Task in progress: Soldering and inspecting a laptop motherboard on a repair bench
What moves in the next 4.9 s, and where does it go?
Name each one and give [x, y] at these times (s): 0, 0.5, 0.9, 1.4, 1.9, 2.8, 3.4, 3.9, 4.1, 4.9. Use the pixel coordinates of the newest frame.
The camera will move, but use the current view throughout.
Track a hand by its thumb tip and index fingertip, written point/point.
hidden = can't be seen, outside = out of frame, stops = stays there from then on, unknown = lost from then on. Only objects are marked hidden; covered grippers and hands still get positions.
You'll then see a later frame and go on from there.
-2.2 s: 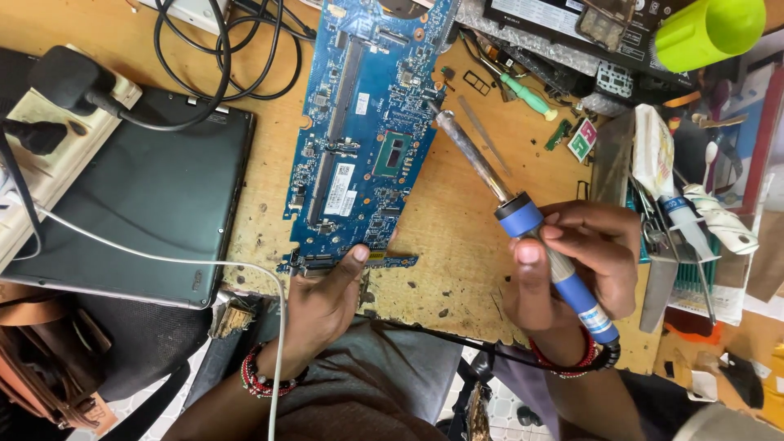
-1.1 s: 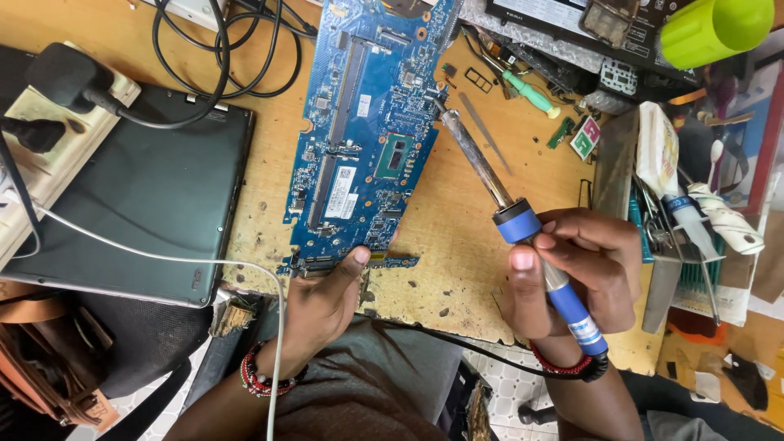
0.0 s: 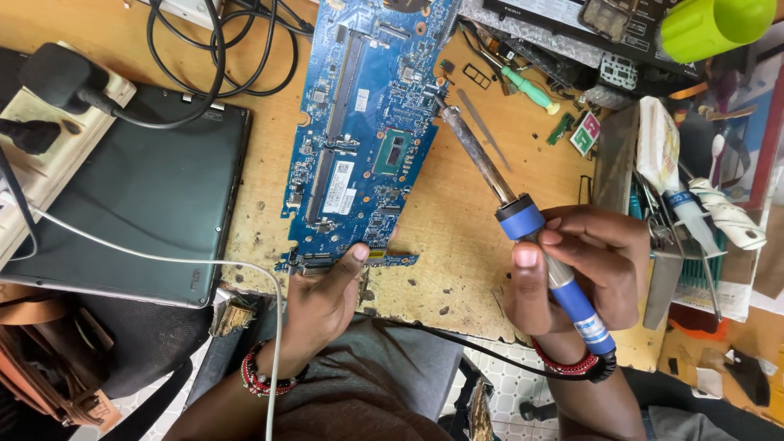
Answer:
blue laptop motherboard: [364, 134] [364, 133] [365, 132] [364, 133] [364, 134] [368, 141] [370, 143] [380, 170] [386, 220] [383, 249]
blue-handled soldering iron: [521, 219] [523, 216] [522, 220] [524, 216] [518, 220] [518, 224] [524, 227] [564, 232] [592, 224] [588, 190]
left hand: [362, 252]/[360, 241] [364, 252]/[353, 216] [365, 254]/[336, 292] [364, 255]/[328, 300] [363, 254]/[343, 280] [366, 260]/[337, 301] [367, 261]/[333, 300] [360, 279]/[333, 310] [355, 289]/[315, 319] [346, 351]/[326, 296]
right hand: [528, 249]/[551, 239] [528, 246]/[551, 239] [531, 253]/[551, 241] [530, 246]/[555, 238] [523, 252]/[548, 241] [522, 261]/[548, 248] [533, 262]/[553, 253] [565, 270]/[595, 263] [572, 264]/[609, 259] [569, 230]/[603, 218]

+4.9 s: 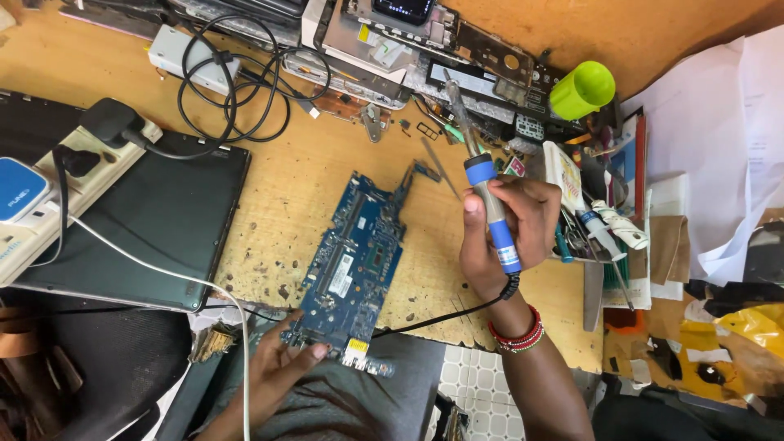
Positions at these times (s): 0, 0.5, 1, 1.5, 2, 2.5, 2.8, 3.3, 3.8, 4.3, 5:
blue-handled soldering iron: [480, 172] [464, 174] [422, 208] [389, 206] [321, 201] [302, 214] [305, 215] [283, 221] [271, 215] [277, 222] [266, 228]
grey-purple nail file: hidden hidden hidden hidden hidden [115, 22] [115, 22] [115, 22] [115, 22] [97, 21] [72, 19]
left hand: [321, 349]/[305, 308] [327, 345]/[303, 355] [330, 377]/[332, 372] [392, 292]/[373, 228] [325, 276]/[327, 243] [322, 255]/[320, 247] [324, 260]/[325, 249] [299, 266]/[301, 259] [285, 259]/[285, 254] [285, 259]/[296, 255] [276, 261]/[279, 255]
right hand: [473, 199]/[493, 190] [454, 201]/[481, 195] [392, 245]/[390, 241] [381, 250]/[342, 253] [426, 239]/[411, 242] [465, 167]/[467, 155] [457, 179]/[453, 160] [450, 180]/[435, 163] [452, 115]/[444, 113] outside [76, 23]/[96, 39]

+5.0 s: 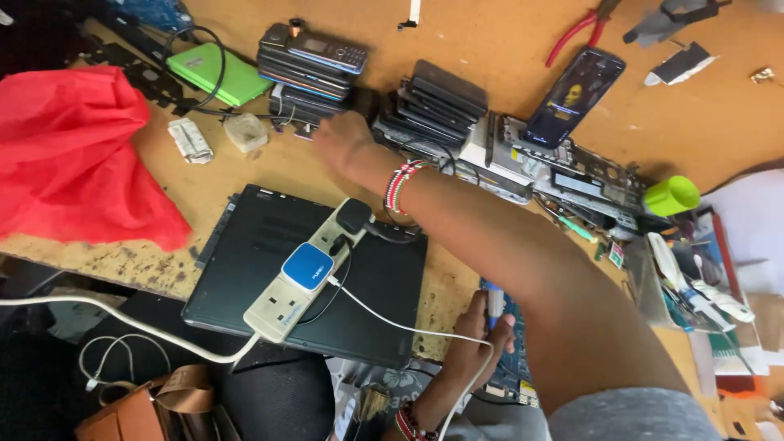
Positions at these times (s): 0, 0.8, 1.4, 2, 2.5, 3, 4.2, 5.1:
blue-handled soldering iron: [492, 292] [502, 228] [509, 285] [521, 288] [543, 307] [541, 307] [538, 304] [530, 303]
grey-purple nail file: [305, 135] [300, 140] [360, 95] [656, 199] [592, 223] [592, 224] [616, 216] [564, 244]
left hand: [510, 317]/[503, 313] [510, 316]/[514, 296] [522, 314]/[521, 309] [528, 319]/[529, 297] [554, 329]/[547, 323] [551, 323]/[543, 324] [549, 321]/[541, 327] [538, 319]/[533, 323]
right hand: [328, 141]/[327, 149] [324, 140]/[324, 151] [416, 114]/[413, 105] [678, 219]/[660, 209] [614, 241]/[605, 225] [608, 244]/[599, 231] [634, 237]/[610, 226] [594, 251]/[601, 237]

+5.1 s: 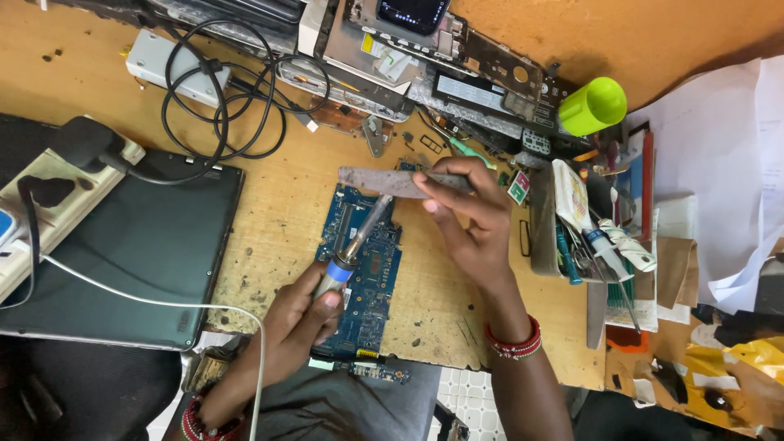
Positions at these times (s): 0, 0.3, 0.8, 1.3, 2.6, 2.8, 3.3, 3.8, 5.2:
grey-purple nail file: [402, 184] [439, 152] [431, 169] [451, 175] [434, 180] [427, 197] [435, 179] [442, 182] [435, 173]
left hand: [336, 296]/[348, 295] [329, 299]/[345, 299] [331, 299]/[340, 305] [330, 299]/[336, 309] [324, 295]/[332, 305] [326, 294]/[335, 304] [324, 292]/[336, 298] [330, 297]/[339, 305] [333, 304]/[346, 304]
right hand: [427, 196]/[425, 177] [458, 178]/[462, 151] [451, 184]/[456, 162] [477, 190]/[479, 168] [456, 193]/[461, 174] [455, 209]/[456, 189] [457, 193]/[460, 173] [471, 198]/[472, 178] [459, 189]/[463, 170]

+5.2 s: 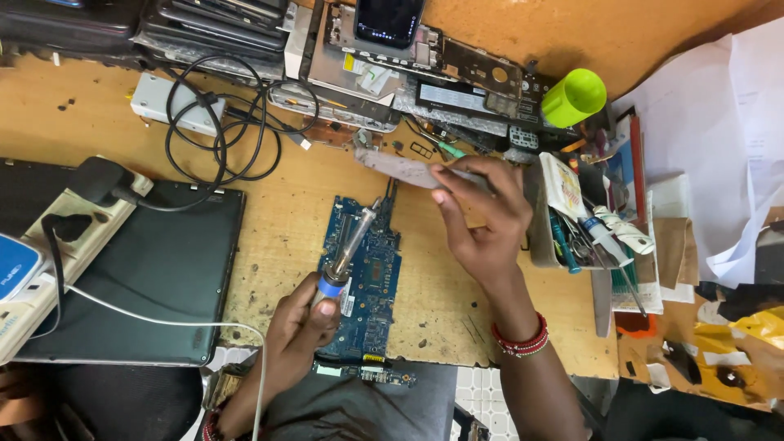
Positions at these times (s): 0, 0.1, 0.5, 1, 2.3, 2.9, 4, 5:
grey-purple nail file: [414, 173] [418, 178] [417, 175] [418, 176] [487, 123] [456, 128] [456, 175] [462, 142]
left hand: [330, 305]/[345, 306] [335, 304]/[340, 312] [338, 308]/[348, 310] [334, 311]/[353, 295] [331, 310]/[351, 297] [331, 309]/[352, 296] [330, 308]/[352, 290] [336, 311]/[344, 313]
right hand: [439, 186]/[439, 167] [449, 197]/[452, 175] [442, 190]/[443, 169] [441, 191]/[443, 170] [490, 174]/[478, 146] [454, 194]/[462, 134] [456, 172]/[448, 163] [445, 180]/[479, 131]

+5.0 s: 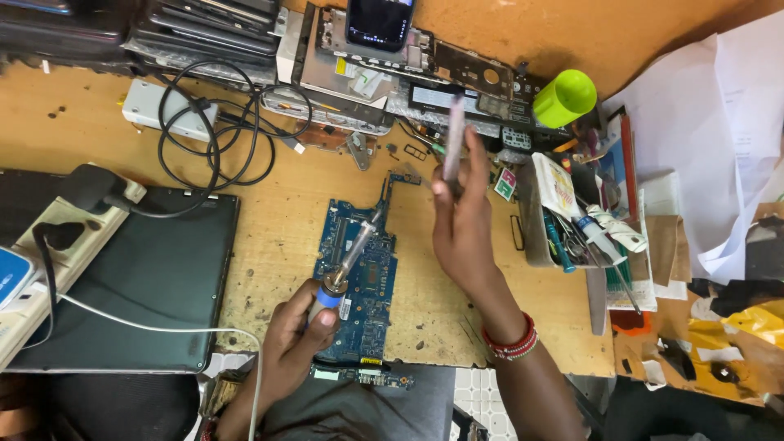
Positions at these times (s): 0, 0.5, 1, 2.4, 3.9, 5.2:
grey-purple nail file: [453, 145] [408, 201] [403, 186] [411, 186] [389, 224] [381, 234]
left hand: [331, 314]/[339, 317] [328, 310]/[338, 318] [322, 310]/[335, 316] [315, 313]/[338, 309] stops
right hand: [437, 182]/[470, 133] [422, 216]/[419, 210] [422, 199]/[414, 189] [439, 200]/[422, 190] [406, 231]/[402, 227] [406, 239]/[401, 235]

